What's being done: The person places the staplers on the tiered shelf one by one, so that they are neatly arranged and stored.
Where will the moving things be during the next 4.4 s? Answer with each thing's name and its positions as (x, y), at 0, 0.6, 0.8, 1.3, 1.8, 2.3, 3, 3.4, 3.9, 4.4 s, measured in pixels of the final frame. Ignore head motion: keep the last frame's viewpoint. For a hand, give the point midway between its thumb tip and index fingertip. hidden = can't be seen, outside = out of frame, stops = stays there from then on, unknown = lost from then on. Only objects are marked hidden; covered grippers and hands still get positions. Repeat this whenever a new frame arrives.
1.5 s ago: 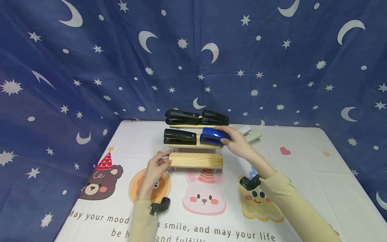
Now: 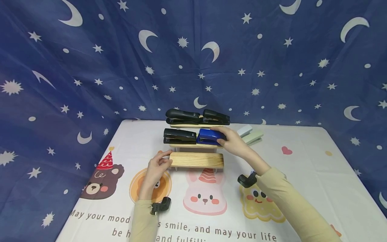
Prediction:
right hand: (213, 134) (222, 133) (226, 133) (244, 130) (248, 136) (239, 141) (243, 144) (251, 146) (258, 141) (259, 142)

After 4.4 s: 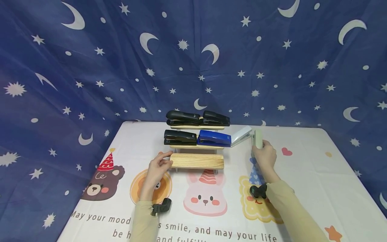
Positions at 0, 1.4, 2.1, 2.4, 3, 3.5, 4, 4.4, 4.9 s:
pale green stapler: (258, 140) (257, 152) (237, 156) (222, 154) (196, 154) (186, 156) (181, 156) stops
right hand: (259, 143) (264, 151) (242, 156) (228, 155) (199, 153) (189, 154) (182, 154) (181, 155) (184, 155)

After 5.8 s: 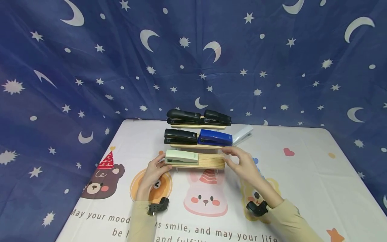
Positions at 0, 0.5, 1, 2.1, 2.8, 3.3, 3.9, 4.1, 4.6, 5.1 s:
bluish-white stapler: (242, 134) (242, 134) (242, 134) (242, 133) (244, 135) (246, 138) (248, 144) (249, 144) (251, 147) (251, 153)
right hand: (222, 154) (242, 142) (244, 136) (241, 136) (246, 140) (251, 141) (254, 145) (255, 146) (257, 150) (259, 156)

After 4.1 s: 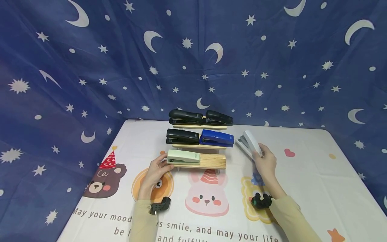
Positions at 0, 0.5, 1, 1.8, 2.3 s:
bluish-white stapler: (250, 145) (253, 147) (252, 153) (221, 156) (218, 158)
right hand: (256, 147) (259, 151) (261, 156) (230, 157) (224, 157)

